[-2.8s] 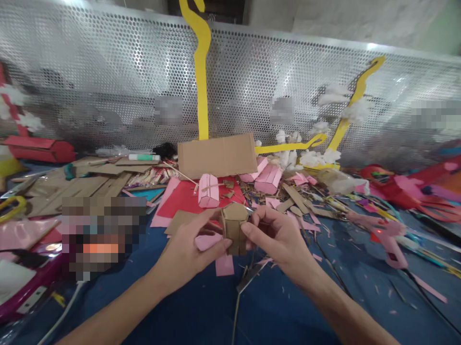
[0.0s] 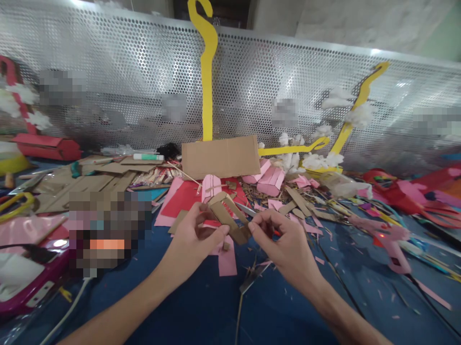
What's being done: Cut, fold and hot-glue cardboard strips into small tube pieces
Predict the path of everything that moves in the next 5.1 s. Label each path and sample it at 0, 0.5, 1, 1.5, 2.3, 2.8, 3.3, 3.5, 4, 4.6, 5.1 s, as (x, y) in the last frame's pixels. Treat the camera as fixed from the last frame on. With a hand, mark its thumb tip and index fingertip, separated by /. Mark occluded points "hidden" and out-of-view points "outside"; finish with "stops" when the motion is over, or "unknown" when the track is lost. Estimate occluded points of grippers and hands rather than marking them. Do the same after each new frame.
left hand: (232, 226)/(219, 213) (232, 226)/(218, 217) (230, 224)/(217, 213) (232, 226)/(219, 221) (230, 228)/(221, 225) (231, 228)/(222, 223) (232, 232)/(224, 223) (233, 232)/(224, 223) (232, 232)/(224, 223) (230, 226)/(219, 223) (225, 217)/(211, 219)
right hand: (254, 224)/(254, 231) (256, 223)/(257, 231) (254, 223)/(254, 231) (261, 223)/(261, 231) (253, 225)/(253, 240) (252, 225)/(249, 222) (249, 230)/(249, 229) (249, 231)/(250, 232) (250, 229)/(251, 234) (254, 226)/(250, 223) (256, 224)/(249, 225)

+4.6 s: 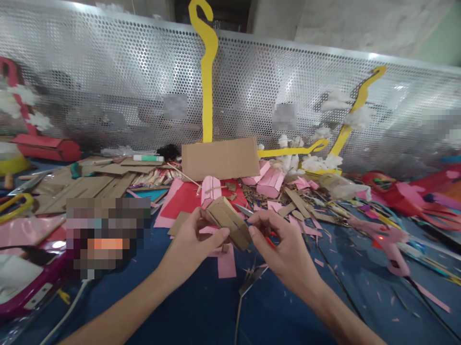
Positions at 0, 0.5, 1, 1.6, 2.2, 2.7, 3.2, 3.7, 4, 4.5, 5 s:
brown hexagonal cardboard tube: (229, 222) (224, 216) (223, 215) (228, 222) (233, 238) (234, 240) (238, 237) (239, 236) (240, 240) stops
left hand: (229, 227)/(218, 224) (225, 219)/(211, 221) (223, 217)/(210, 219) (227, 223)/(216, 220) (227, 228)/(227, 225) (231, 232)/(227, 227) (231, 235)/(232, 220) (234, 240)/(234, 223) (233, 240)/(236, 222) (233, 241)/(236, 222) (235, 244)/(236, 223)
right hand: (254, 228)/(250, 225) (255, 226)/(249, 227) (255, 229)/(245, 226) (258, 225)/(249, 221) (249, 236)/(241, 214) (249, 237)/(241, 217) (255, 230)/(249, 207) (250, 236)/(253, 207) (251, 240)/(245, 216) (250, 239)/(242, 217) (250, 236)/(245, 211)

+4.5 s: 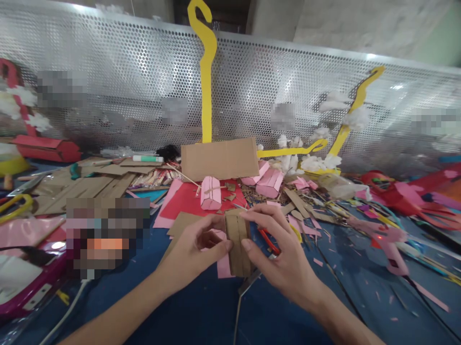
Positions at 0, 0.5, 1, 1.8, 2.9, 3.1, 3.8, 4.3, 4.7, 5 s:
brown hexagonal cardboard tube: (238, 242) (241, 240) (240, 239) (233, 241) (234, 238) (234, 237) (235, 235) (239, 236) (243, 223) (245, 224)
left hand: (232, 241)/(235, 222) (233, 244)/(235, 223) (233, 246)/(235, 223) (232, 238)/(226, 216) (233, 243)/(228, 221) (234, 244)/(229, 223) (230, 239)/(228, 216) (227, 232)/(229, 209) (222, 222)/(221, 213) (221, 221)/(223, 208)
right hand: (248, 239)/(241, 217) (249, 236)/(243, 211) (245, 239)/(243, 217) (234, 245)/(240, 251) (239, 252)/(240, 251) (241, 252)/(239, 248) (244, 250)/(245, 248) (245, 244)/(235, 234) (253, 225)/(265, 194) (257, 219)/(256, 199)

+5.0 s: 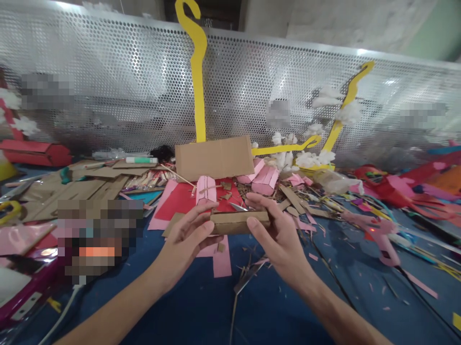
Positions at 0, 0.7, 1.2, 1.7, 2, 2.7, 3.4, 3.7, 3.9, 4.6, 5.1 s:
brown hexagonal cardboard tube: (239, 222) (243, 225) (241, 226) (230, 247) (231, 250) (232, 250) (231, 252) (230, 253) (231, 253) (236, 254) (231, 255)
left hand: (215, 221)/(217, 207) (219, 228)/(220, 215) (224, 240)/(229, 231) (222, 235)/(221, 241) (225, 239)/(222, 246) (228, 245)/(222, 255) (226, 242)/(220, 251) (227, 243)/(221, 251) (227, 241)/(220, 249) (228, 242)/(223, 254) (227, 242)/(225, 253)
right hand: (250, 217)/(249, 197) (245, 223)/(249, 200) (246, 218)/(253, 199) (230, 239)/(231, 213) (229, 239)/(231, 217) (229, 244)/(230, 221) (230, 243)/(228, 218) (229, 240)/(228, 218) (229, 239)/(228, 220) (234, 228)/(232, 216) (228, 246)/(228, 218)

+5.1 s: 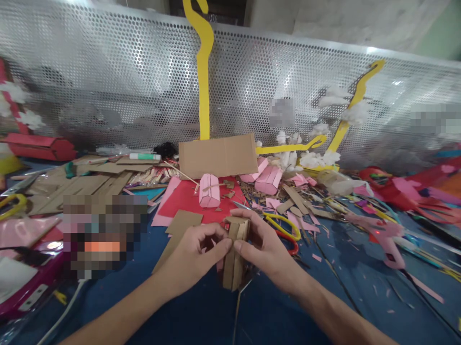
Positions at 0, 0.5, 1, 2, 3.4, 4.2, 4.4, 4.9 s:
brown hexagonal cardboard tube: (235, 253) (232, 255) (232, 254) (232, 256) (229, 255) (230, 251) (229, 247) (231, 235)
left hand: (232, 240)/(228, 251) (231, 239)/(226, 251) (229, 240)/(222, 252) (231, 239)/(226, 249) (228, 238)/(224, 249) (228, 233)/(224, 244) (228, 235)/(224, 240) (226, 240)/(225, 238)

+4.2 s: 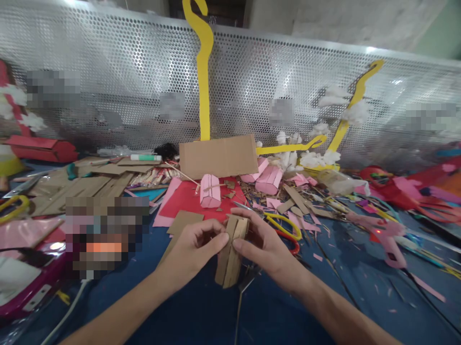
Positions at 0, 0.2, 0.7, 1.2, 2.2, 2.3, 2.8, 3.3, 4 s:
brown hexagonal cardboard tube: (231, 251) (230, 247) (233, 235) (235, 227) (235, 227) (234, 231) (230, 232) (224, 221) (228, 221)
left hand: (229, 233)/(225, 244) (229, 235)/(225, 240) (227, 240)/(226, 238) (225, 240)/(222, 214) (225, 234)/(226, 217) (226, 237)/(228, 223) (226, 233)/(228, 233) (226, 228)/(225, 229) (218, 226)/(225, 216)
right hand: (234, 240)/(232, 214) (231, 244)/(231, 214) (237, 241)/(233, 217) (239, 238)/(237, 213) (240, 235)/(242, 209) (239, 238)/(239, 210) (236, 236)/(234, 212) (231, 238)/(233, 206) (234, 227)/(236, 211)

